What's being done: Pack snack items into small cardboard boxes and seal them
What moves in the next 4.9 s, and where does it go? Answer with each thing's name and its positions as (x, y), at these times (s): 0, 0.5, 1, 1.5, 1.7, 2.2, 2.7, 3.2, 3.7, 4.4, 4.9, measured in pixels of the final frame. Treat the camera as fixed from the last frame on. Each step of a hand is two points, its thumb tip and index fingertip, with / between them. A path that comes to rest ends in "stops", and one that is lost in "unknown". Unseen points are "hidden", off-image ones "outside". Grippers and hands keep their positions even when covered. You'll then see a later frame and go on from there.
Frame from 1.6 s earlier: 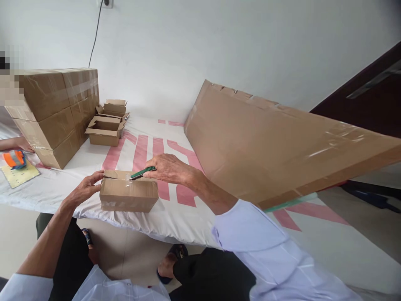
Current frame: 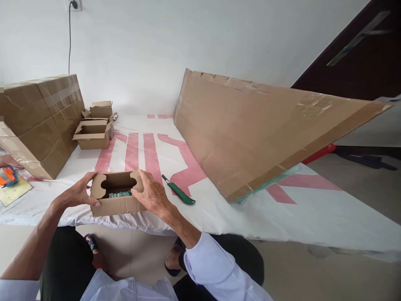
small cardboard box: (118, 193) (132, 191) (133, 192) (130, 191) (130, 187) (131, 192) (129, 192) (128, 191) (131, 197) stops
green and white drink carton: (120, 194) (120, 194) (120, 194) (120, 194) (120, 194) (120, 194) (119, 199) (117, 195) (125, 175) (127, 164) (119, 166)
left hand: (102, 203)/(103, 174) (113, 200)/(112, 171) (119, 187)/(116, 177) (102, 181)/(107, 169) (97, 182)/(99, 168) (119, 194)/(112, 178) (120, 202)/(112, 174) (107, 191)/(99, 168) (128, 185)/(127, 164) (132, 175)/(132, 168) (125, 179)/(128, 167)
right hand: (133, 190)/(132, 173) (159, 183)/(156, 181) (158, 183)/(156, 188) (157, 191)/(154, 191) (158, 188)/(158, 184) (142, 188)/(140, 190) (142, 196)/(138, 197) (141, 189)/(143, 185) (133, 165)/(137, 160) (123, 160)/(124, 157) (123, 177)/(120, 160)

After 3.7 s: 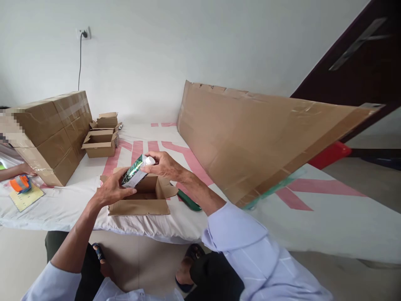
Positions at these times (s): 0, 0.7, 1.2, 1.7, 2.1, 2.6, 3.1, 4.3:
small cardboard box: (140, 195) (140, 195) (140, 195) (140, 195) (140, 195) (140, 195) (137, 200) (97, 200)
green and white drink carton: (137, 171) (135, 165) (129, 167) (131, 168) (131, 170) (132, 169) (140, 166) (104, 159)
left hand: (136, 189)/(134, 170) (139, 179)/(139, 174) (132, 183)/(134, 173) (134, 182)/(134, 175) (133, 182)/(133, 176) (132, 182)/(134, 171) (141, 207)/(143, 185) (79, 221)/(91, 216)
right hand: (140, 170)/(143, 166) (131, 165)/(131, 163) (130, 182)/(127, 166) (129, 186)/(128, 169) (129, 187)/(129, 170) (128, 184)/(130, 169) (141, 177)/(141, 164) (115, 167)/(109, 160)

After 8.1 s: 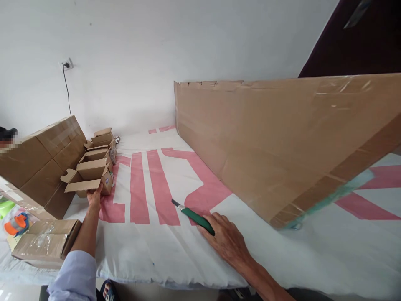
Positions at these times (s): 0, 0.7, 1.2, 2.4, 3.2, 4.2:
small cardboard box: (90, 178) (93, 172) (93, 171) hidden (93, 178) (93, 178)
small cardboard box with clear tape: (47, 242) (47, 242) (47, 242) (47, 242) (47, 242) (69, 240)
left hand: (103, 183)/(94, 185) (103, 176)/(93, 179) (103, 174)/(95, 175) unknown

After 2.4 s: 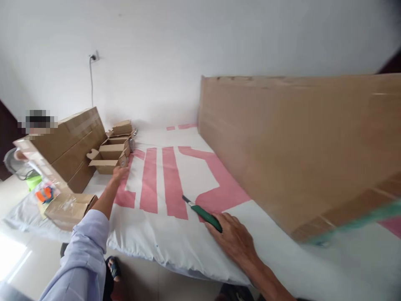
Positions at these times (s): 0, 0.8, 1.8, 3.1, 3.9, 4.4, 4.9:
green utility knife: (204, 215) (204, 216) (204, 215) (205, 216) (208, 220) (183, 212) (155, 204)
small cardboard box with clear tape: (71, 210) (71, 210) (85, 213) (120, 215) (119, 217) (120, 220) (123, 223)
right hand: (209, 222)/(209, 219) (209, 223)/(211, 221) (209, 222)/(211, 220) (210, 224)/(212, 221) (212, 228)/(215, 226) unknown

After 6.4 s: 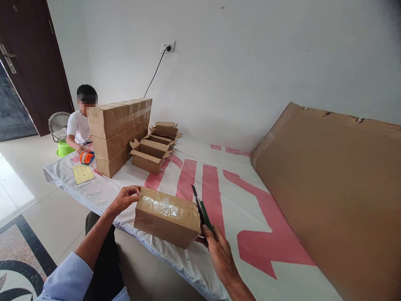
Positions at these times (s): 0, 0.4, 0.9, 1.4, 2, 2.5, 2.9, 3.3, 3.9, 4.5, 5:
green utility knife: (203, 211) (203, 211) (206, 214) (199, 194) (185, 200) (190, 209) (185, 200) (186, 197) (181, 198) (182, 198) (190, 201)
small cardboard box with clear tape: (167, 217) (167, 216) (169, 216) (169, 214) (174, 217) (177, 220) (177, 220) (178, 221) (177, 221) (179, 221) (181, 222)
left hand: (144, 199)/(139, 198) (145, 198)/(142, 199) (145, 196)/(145, 197) (145, 198)/(145, 193) (147, 200)/(148, 197) (150, 206)/(148, 202) (151, 207)/(153, 200) (152, 207)/(156, 197) stops

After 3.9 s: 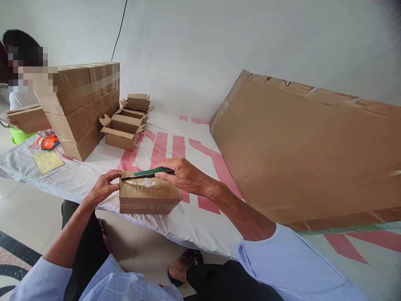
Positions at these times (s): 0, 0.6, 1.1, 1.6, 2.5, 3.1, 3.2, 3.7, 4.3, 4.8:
green utility knife: (150, 173) (151, 174) (160, 175) (173, 176) (238, 184) (212, 206) (213, 205) (238, 218) stops
left hand: (124, 187)/(129, 177) (126, 190)/(131, 179) (125, 189)/(131, 177) (127, 187)/(132, 176) (133, 187)/(136, 179) (132, 200)/(134, 165) (131, 200)/(133, 163) (131, 202)/(136, 167) (144, 192)/(140, 178) (123, 180)/(129, 167)
right hand: (156, 173)/(155, 178) (156, 174)/(157, 179) (163, 175)/(168, 183) (177, 178)/(174, 183) (241, 187)/(230, 186) (216, 217)/(213, 207) (211, 211)/(211, 200) (164, 205)/(162, 166) (165, 195)/(162, 173) (192, 188)/(186, 169)

